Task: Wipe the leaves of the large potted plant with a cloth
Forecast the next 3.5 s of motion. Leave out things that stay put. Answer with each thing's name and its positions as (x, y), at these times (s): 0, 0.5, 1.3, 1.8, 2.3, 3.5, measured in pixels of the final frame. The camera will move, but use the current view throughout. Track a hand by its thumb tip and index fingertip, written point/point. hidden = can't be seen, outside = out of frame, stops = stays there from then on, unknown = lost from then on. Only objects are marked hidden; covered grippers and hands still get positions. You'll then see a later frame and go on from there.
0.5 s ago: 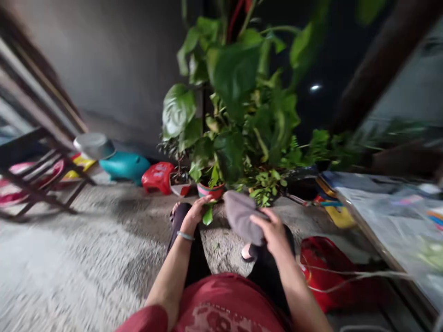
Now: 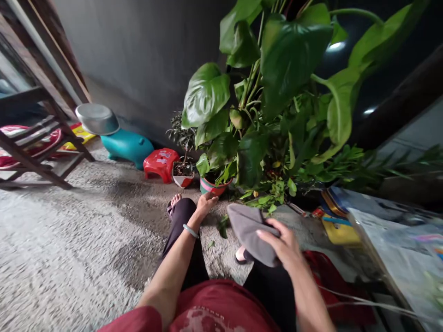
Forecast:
grey cloth: (252, 232) (244, 194) (232, 203) (228, 218) (256, 174) (272, 156)
left hand: (219, 198)/(219, 196) (230, 178)/(234, 174) (218, 172)/(230, 175) (219, 173)/(230, 175) (238, 183)/(241, 174) (228, 176)/(227, 185)
right hand: (255, 231)/(257, 225) (246, 193)/(251, 191) (238, 195)/(243, 193) (234, 214)/(238, 212) (258, 177)/(268, 175) (269, 166)/(279, 166)

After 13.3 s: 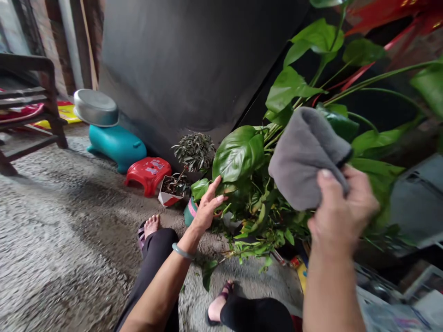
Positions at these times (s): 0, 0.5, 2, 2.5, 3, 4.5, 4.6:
grey cloth: (307, 158) (238, 256) (313, 290) (373, 235) (368, 229) outside (362, 244)
left hand: (223, 195)/(221, 176) (220, 198)/(218, 181) (300, 217)/(292, 201) unknown
right hand: (303, 173)/(306, 166) (252, 253)/(247, 247) (332, 290)/(313, 277) (373, 249)/(359, 237) (364, 234)/(357, 229) outside (403, 252)/(389, 255)

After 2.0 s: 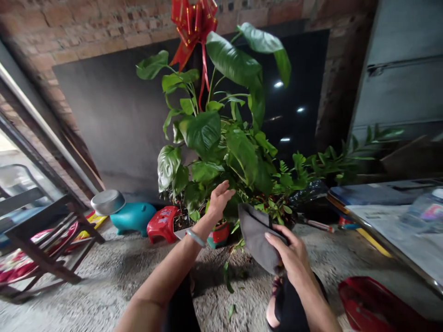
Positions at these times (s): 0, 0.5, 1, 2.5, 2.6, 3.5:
grey cloth: (260, 238) (287, 166) (287, 163) (268, 167) (254, 184) (260, 168)
right hand: (265, 229)/(267, 228) (285, 178)/(286, 173) (283, 169)/(284, 168) (299, 166)/(295, 170) (279, 171)/(279, 177) (279, 168)/(275, 172)

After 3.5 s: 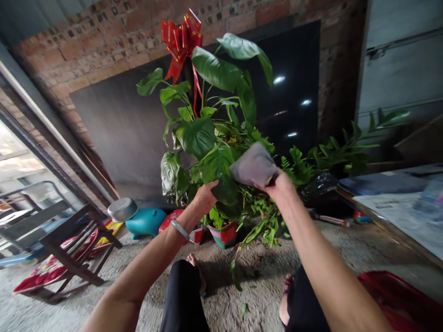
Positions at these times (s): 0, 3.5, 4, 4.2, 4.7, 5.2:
grey cloth: (255, 166) hidden hidden hidden (222, 178) (187, 135)

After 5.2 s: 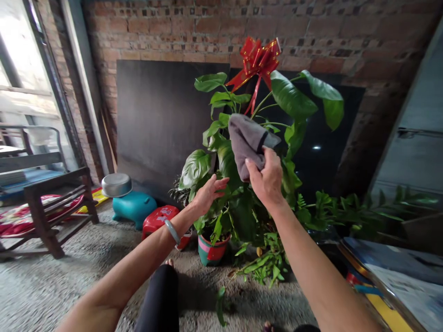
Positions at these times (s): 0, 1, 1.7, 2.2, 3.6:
grey cloth: (248, 145) (240, 176) (235, 171) (215, 148) (266, 196)
left hand: (217, 172)/(227, 180) (218, 182)/(224, 189) (200, 189)/(195, 186) (205, 194)/(200, 193) (218, 218)/(217, 213)
right hand: (248, 165)/(252, 155) (247, 184)/(248, 173) (238, 177)/(243, 168) (221, 165)/(223, 152) (274, 202)/(276, 194)

